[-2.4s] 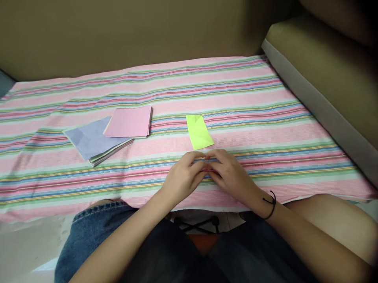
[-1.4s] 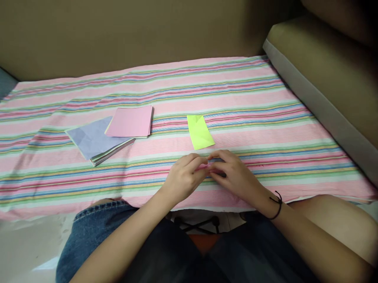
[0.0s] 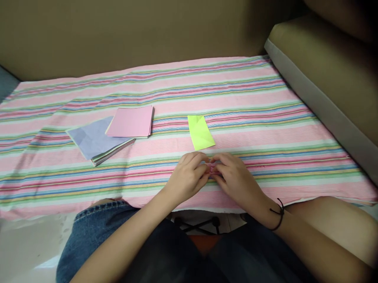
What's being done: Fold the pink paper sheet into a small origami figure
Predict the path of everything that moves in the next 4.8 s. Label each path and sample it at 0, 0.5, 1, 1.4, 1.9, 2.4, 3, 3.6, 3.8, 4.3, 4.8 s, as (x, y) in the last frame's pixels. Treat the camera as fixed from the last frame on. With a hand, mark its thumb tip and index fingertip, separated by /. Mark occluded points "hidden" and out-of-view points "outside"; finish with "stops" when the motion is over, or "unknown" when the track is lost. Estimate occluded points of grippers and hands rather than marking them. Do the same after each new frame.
left hand: (210, 173)/(211, 172) (211, 172)/(211, 174) (211, 172)/(210, 175) (212, 174)/(212, 175) (208, 176)/(212, 170) (206, 175)/(212, 172) (207, 172)/(204, 175) (208, 177)/(202, 179) (203, 175)/(198, 181) (206, 175)/(196, 178) (202, 168)/(207, 169)
right hand: (213, 171)/(211, 173) (215, 171)/(213, 173) (217, 172)/(215, 173) (215, 171)/(209, 174) (214, 177)/(211, 171) (215, 182)/(212, 178) (212, 170)/(208, 170) (210, 171)/(206, 172) (211, 172)/(206, 174) (208, 175)/(209, 177) (209, 188)/(206, 180)

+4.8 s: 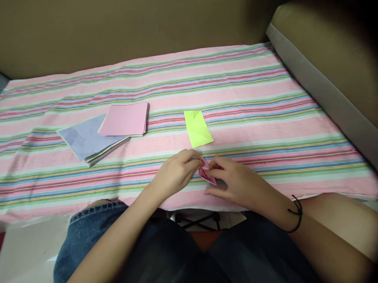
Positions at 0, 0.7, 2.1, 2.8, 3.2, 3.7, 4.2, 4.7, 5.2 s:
left hand: (199, 167)/(205, 167) (204, 174)/(203, 175) (202, 177)/(204, 180) (202, 173)/(199, 171) (202, 173)/(204, 176) (200, 174)/(204, 175) (203, 173)/(207, 177) stops
right hand: (207, 188)/(204, 178) (212, 177)/(206, 175) (209, 179)/(204, 167) (205, 176)/(203, 167) (207, 172)/(205, 161) (210, 173)/(206, 176) (208, 174)/(206, 178) stops

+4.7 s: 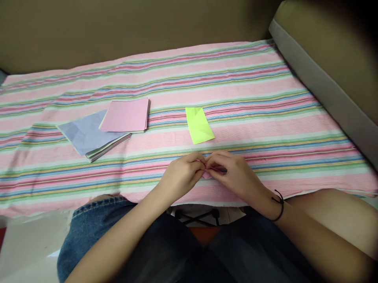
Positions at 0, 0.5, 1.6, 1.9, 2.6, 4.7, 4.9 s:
small folded pink origami paper: (207, 173) (207, 172) (207, 171) (207, 170) (207, 171) (207, 160) (206, 158)
left hand: (205, 171)/(208, 173) (204, 170)/(207, 174) (203, 171)/(204, 167) (200, 173)/(205, 170) (202, 172)/(204, 172) (195, 157)/(200, 158) (197, 156)/(200, 158)
right hand: (208, 170)/(206, 171) (208, 170)/(206, 172) (209, 171)/(205, 162) (210, 172)/(202, 163) (208, 170)/(200, 163) unknown

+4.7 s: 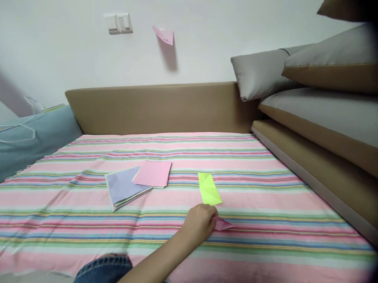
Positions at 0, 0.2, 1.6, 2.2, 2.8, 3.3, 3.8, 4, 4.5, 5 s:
left hand: (210, 219)/(215, 221) (212, 218)/(214, 221) (213, 221)/(215, 217) (218, 223)/(221, 224) (217, 224)/(218, 226) (216, 227)/(219, 224) (215, 228)/(217, 214) (216, 231)/(219, 216) (215, 222)/(218, 210) (219, 221)/(220, 214)

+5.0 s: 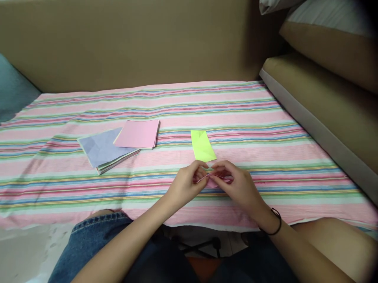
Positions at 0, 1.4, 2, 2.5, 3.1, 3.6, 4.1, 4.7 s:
left hand: (209, 178)/(210, 172) (214, 179)/(214, 178) (213, 176)/(210, 179) (213, 177)/(212, 177) (215, 176)/(213, 180) (216, 178)/(213, 181) (211, 171)/(209, 176) (216, 177)/(213, 188)
right hand: (213, 176)/(211, 169) (216, 177)/(215, 179) (214, 176)/(211, 180) (218, 174)/(215, 176) (218, 174)/(214, 178) (218, 176)/(214, 179) (221, 169)/(215, 168) (217, 179)/(218, 181)

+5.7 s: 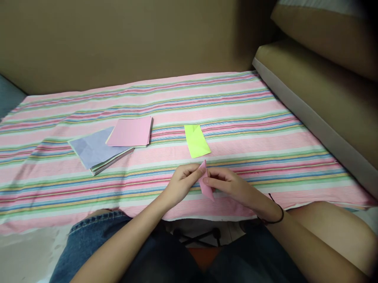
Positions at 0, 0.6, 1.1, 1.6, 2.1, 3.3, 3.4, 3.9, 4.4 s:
small folded pink origami paper: (206, 181) (205, 187) (204, 186) (206, 175) (208, 171) (206, 173) (208, 172) (206, 158) (206, 158)
left hand: (206, 167)/(201, 183) (202, 165)/(188, 180) (206, 168)/(190, 182) (205, 167)/(196, 184) (209, 171)/(203, 184) (207, 170)/(199, 178) (209, 172)/(206, 173) (197, 160)/(197, 157) (194, 158)/(197, 153)
right hand: (203, 178)/(210, 192) (203, 186)/(216, 195) (203, 186)/(214, 196) (206, 175)/(216, 187) (207, 171)/(214, 181) (206, 172)/(214, 185) (206, 173)/(215, 184) (217, 163)/(215, 159) (223, 161)/(217, 156)

